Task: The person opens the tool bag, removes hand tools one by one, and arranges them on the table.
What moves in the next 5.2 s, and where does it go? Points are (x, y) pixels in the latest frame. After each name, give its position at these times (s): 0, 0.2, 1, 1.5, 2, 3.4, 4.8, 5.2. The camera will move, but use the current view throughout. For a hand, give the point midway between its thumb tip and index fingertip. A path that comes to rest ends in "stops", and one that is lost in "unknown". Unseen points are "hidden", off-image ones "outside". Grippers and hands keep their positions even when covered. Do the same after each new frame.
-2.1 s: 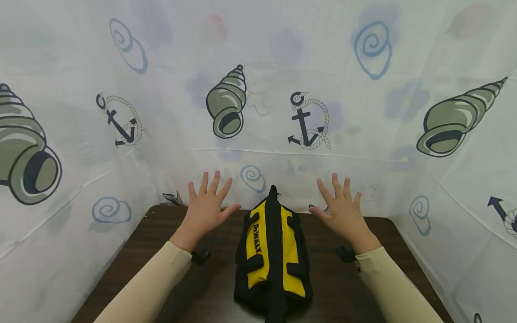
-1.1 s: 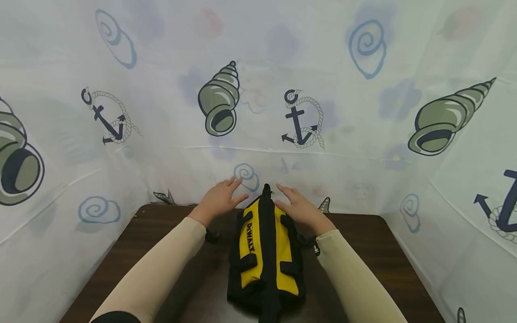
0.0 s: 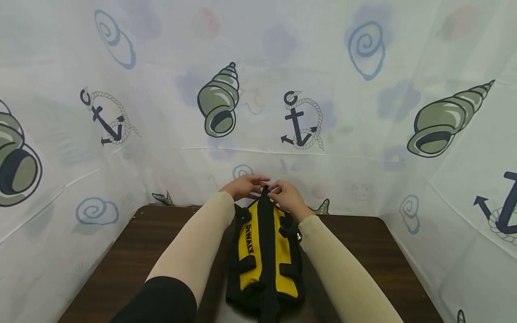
left hand: (259, 185) (261, 188) (257, 191) (257, 190) (257, 190) (257, 190) (253, 229) (246, 232)
right hand: (261, 192) (262, 194) (262, 199) (262, 207) (263, 222) (265, 315) (267, 266) (271, 241)

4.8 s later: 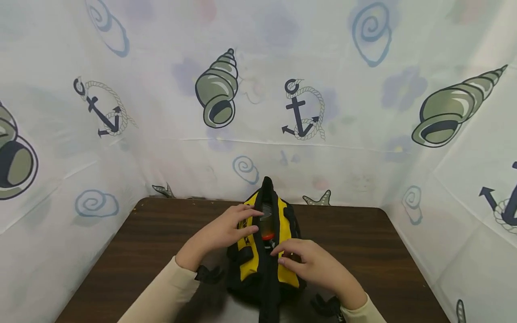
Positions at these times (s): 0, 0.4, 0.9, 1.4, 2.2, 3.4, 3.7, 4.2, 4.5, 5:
left hand: (254, 221) (247, 224) (237, 225) (228, 221) (213, 212) (227, 216) stops
right hand: (267, 258) (271, 232) (286, 231) (293, 230) (313, 224) (292, 216) (276, 217) (258, 204) (253, 196) (255, 202)

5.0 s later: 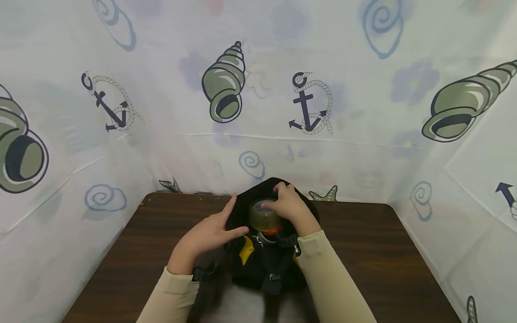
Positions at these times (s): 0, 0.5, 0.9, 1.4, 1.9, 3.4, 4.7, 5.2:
large roll of clear packing tape: (266, 214) (266, 214) (265, 214) (264, 216) (264, 214) (315, 201) (338, 208) (337, 214)
right hand: (262, 197) (260, 205) (260, 205) (257, 211) (258, 208) (313, 201) (334, 204) (334, 210)

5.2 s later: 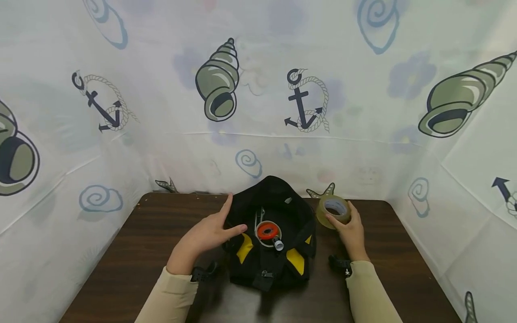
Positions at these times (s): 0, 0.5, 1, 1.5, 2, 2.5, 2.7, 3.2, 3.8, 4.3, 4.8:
right hand: (331, 207) (333, 208) (333, 207) (336, 199) (333, 190) (322, 191) (315, 194) (287, 208) (254, 206) (244, 209) (251, 223)

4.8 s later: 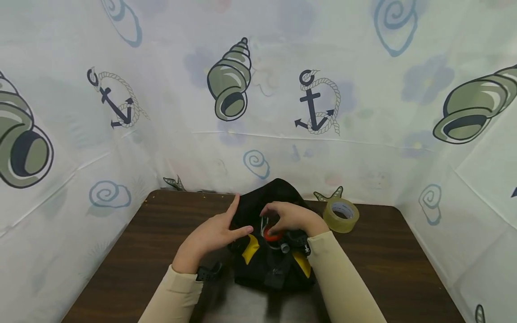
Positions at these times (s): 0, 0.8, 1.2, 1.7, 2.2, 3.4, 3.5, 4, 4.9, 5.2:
small roll of orange tape: (273, 233) (272, 232) (271, 229) (271, 232) (269, 234) (285, 202) (288, 199) (316, 193) (376, 197) (379, 209)
right hand: (258, 224) (263, 228) (263, 222) (265, 224) (265, 227) (286, 197) (290, 195) (319, 194) (377, 201) (382, 210)

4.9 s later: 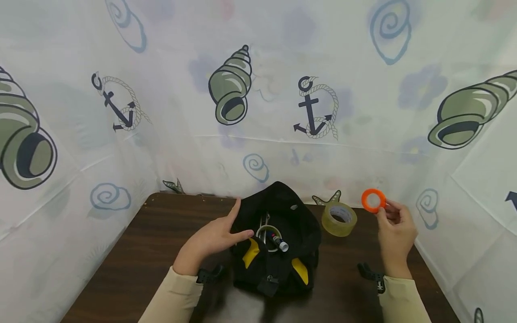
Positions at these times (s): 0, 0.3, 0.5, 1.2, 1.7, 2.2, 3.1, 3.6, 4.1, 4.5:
small roll of orange tape: (373, 200) (377, 213) (375, 217) (361, 227) (364, 225) (362, 225) stops
right hand: (374, 204) (379, 214) (377, 218) (361, 227) (363, 227) (362, 227) (367, 220) (366, 206) (355, 203) (335, 207)

